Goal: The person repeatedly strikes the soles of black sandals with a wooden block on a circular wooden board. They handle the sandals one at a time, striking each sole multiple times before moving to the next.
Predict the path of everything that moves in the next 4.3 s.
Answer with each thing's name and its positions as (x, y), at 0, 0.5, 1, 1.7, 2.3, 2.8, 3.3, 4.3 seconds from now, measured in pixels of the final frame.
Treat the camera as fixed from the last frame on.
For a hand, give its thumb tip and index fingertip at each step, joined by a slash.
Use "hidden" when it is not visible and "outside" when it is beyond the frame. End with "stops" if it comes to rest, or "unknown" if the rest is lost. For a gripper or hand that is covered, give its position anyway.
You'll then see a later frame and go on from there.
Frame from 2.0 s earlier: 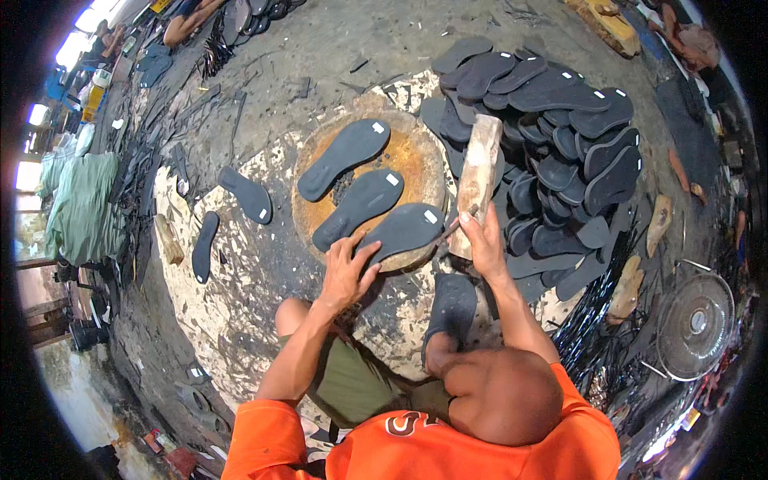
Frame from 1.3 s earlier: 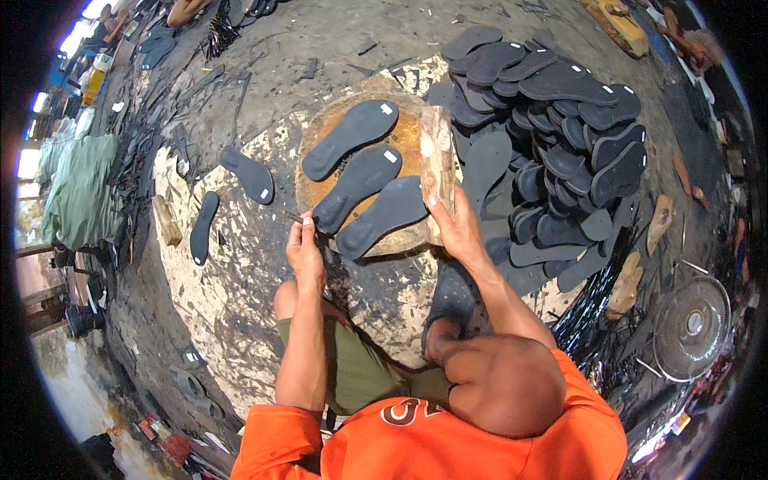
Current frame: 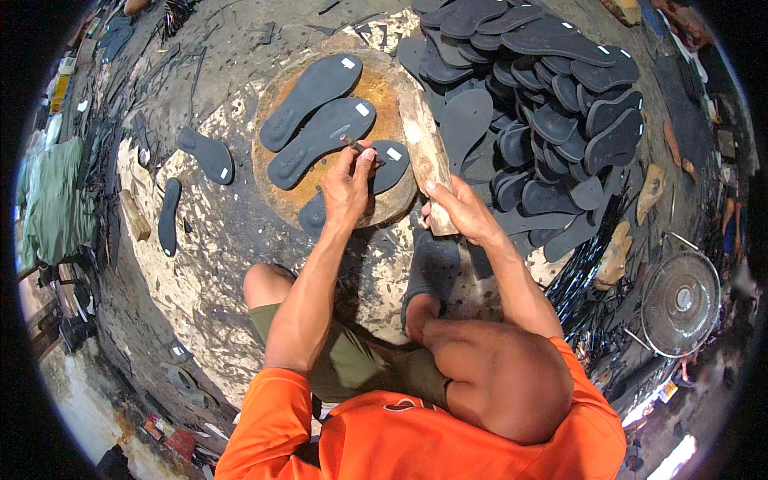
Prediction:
wooden block: (426, 162) (616, 132) (427, 183) (594, 48) (396, 151) (431, 22) (375, 100) (463, 43)
small metal punch: (358, 146) (368, 156) (350, 135) (327, 107) (299, 70) (311, 68) (285, 76) (273, 105)
left hand: (370, 152)/(370, 147) (381, 164)/(378, 156) (321, 124)/(334, 129) (343, 118)/(341, 115) (311, 74)/(319, 79) (327, 71)/(325, 73) (301, 70)/(305, 74) (282, 110)/(279, 107)
right hand: (429, 182)/(423, 184) (532, 187)/(508, 132) (431, 199)/(426, 200) (614, 55)/(512, 16) (406, 173)/(400, 188) (446, 25)/(422, 46) (384, 111)/(382, 125) (331, 102)/(330, 50)

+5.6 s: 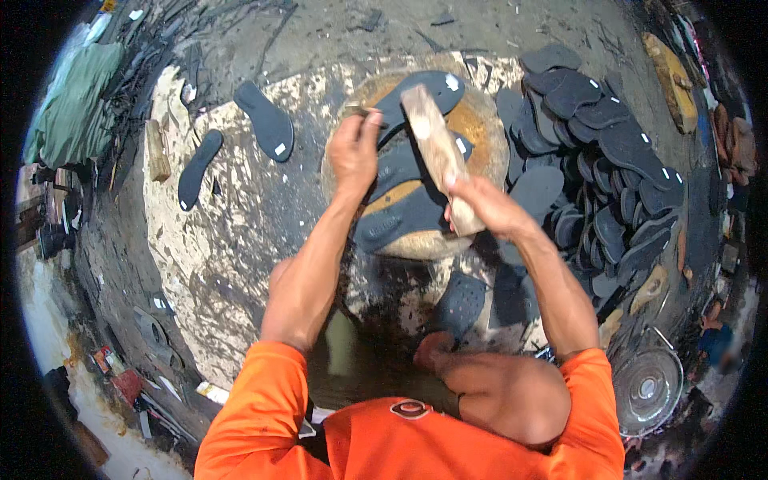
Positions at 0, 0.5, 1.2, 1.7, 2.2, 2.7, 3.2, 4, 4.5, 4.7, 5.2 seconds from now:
wooden block: (440, 156) (475, 145) (438, 189) (478, 168) (439, 184) (461, 216) (420, 222) (474, 222) (448, 246) (444, 240) (515, 185)
small metal punch: (359, 112) (358, 146) (359, 150) (366, 163) (388, 161) (362, 188) (380, 198) (380, 212) (381, 206) (407, 211) (469, 223)
black sandal sole: (406, 217) (406, 217) (406, 217) (406, 217) (406, 217) (406, 217) (406, 217) (406, 217) (406, 217) (406, 217) (418, 155)
left hand: (370, 122)/(369, 117) (367, 151)/(368, 150) (361, 163)/(366, 164) (380, 173)/(378, 169) (383, 179)/(381, 170) (373, 195)/(374, 194) (392, 208)/(387, 199) (390, 224)/(386, 217) (382, 223)/(384, 218) (395, 243)/(394, 240) (391, 200)/(388, 162)
right hand: (445, 176)/(441, 196) (492, 169)/(465, 189) (447, 225)/(438, 230) (492, 201)/(465, 215) (445, 231)/(446, 234) (470, 242)/(453, 251) (448, 267)/(458, 235) (481, 272)/(465, 270) (459, 274)/(450, 277) (445, 280)/(445, 263) (488, 221)/(494, 205)

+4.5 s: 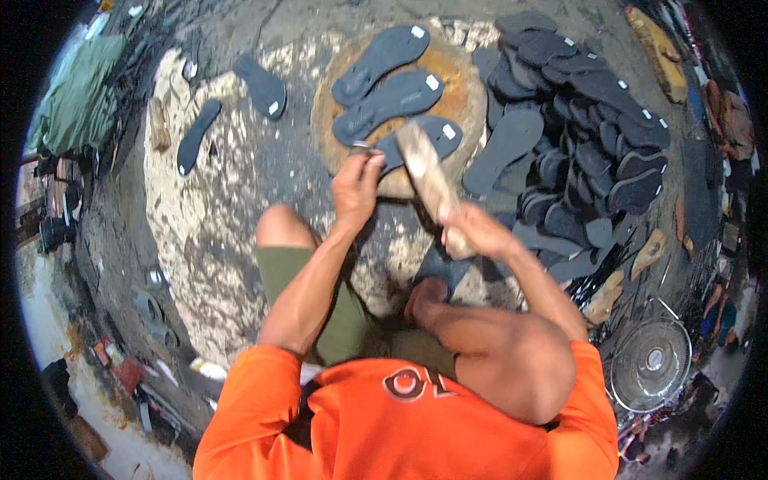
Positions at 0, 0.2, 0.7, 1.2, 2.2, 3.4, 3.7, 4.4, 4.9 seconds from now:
wooden block: (432, 186) (428, 181) (494, 126) (474, 110) (492, 117) (496, 127) (455, 122) (469, 139) (487, 145)
small metal punch: (365, 150) (390, 153) (452, 164) (433, 137) (460, 151) (457, 168) (442, 173) (421, 157) (381, 117)
black sandal sole: (406, 145) (406, 145) (414, 93) (457, 37) hidden hidden hidden hidden hidden
black sandal sole: (260, 86) (260, 86) (260, 86) (260, 86) (218, 118) (419, 123) (410, 144) stops
left hand: (366, 166)/(369, 162) (379, 184)/(378, 184) (374, 146)/(370, 108) (415, 87)/(401, 44) (208, 121)/(203, 123) (396, 147)/(399, 116) (440, 187)/(439, 171) (421, 156)/(416, 155) (401, 117)/(401, 115)
right hand: (444, 212)/(437, 221) (431, 219)/(431, 208) (469, 160)/(476, 149) (452, 129)/(460, 123) (475, 137)/(465, 141) (477, 154)/(480, 141) (445, 163)/(466, 143) (458, 168)/(453, 155) (472, 171)/(473, 165)

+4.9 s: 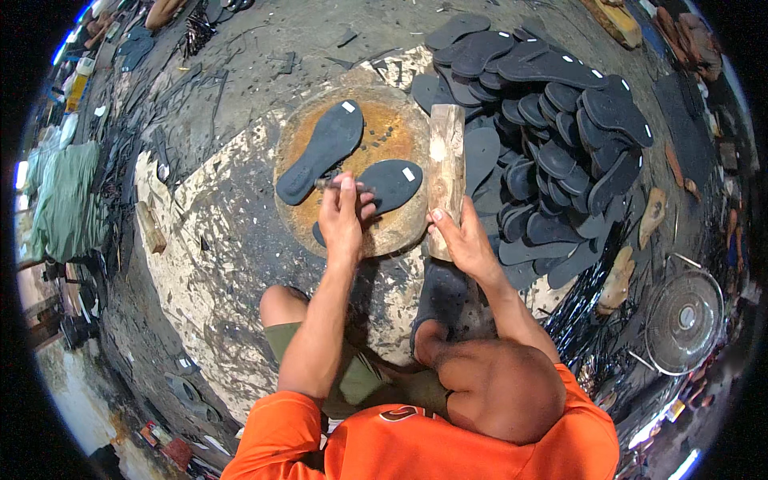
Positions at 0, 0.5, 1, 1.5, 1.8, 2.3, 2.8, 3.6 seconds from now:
wooden block: (446, 178) (453, 196) (588, 128) (438, 206) (432, 204) (563, 150) (383, 132) (334, 173)
small metal punch: (336, 185) (373, 168) (379, 169) (336, 173) (314, 113) (335, 110) (274, 158) (309, 167)
left hand: (353, 180)/(355, 175) (385, 172)/(382, 168) (393, 181)/(389, 174) (362, 162)/(363, 160) (324, 111)/(329, 114) (342, 119)/(340, 114) (280, 149)/(287, 149) (307, 169)/(302, 162)
right hand: (437, 211)/(439, 201) (451, 211)/(445, 207) (541, 186)/(527, 137) (443, 228)/(439, 226) (440, 223)/(434, 228) (413, 143)/(416, 121) (392, 147)/(392, 168) (342, 198)/(358, 189)

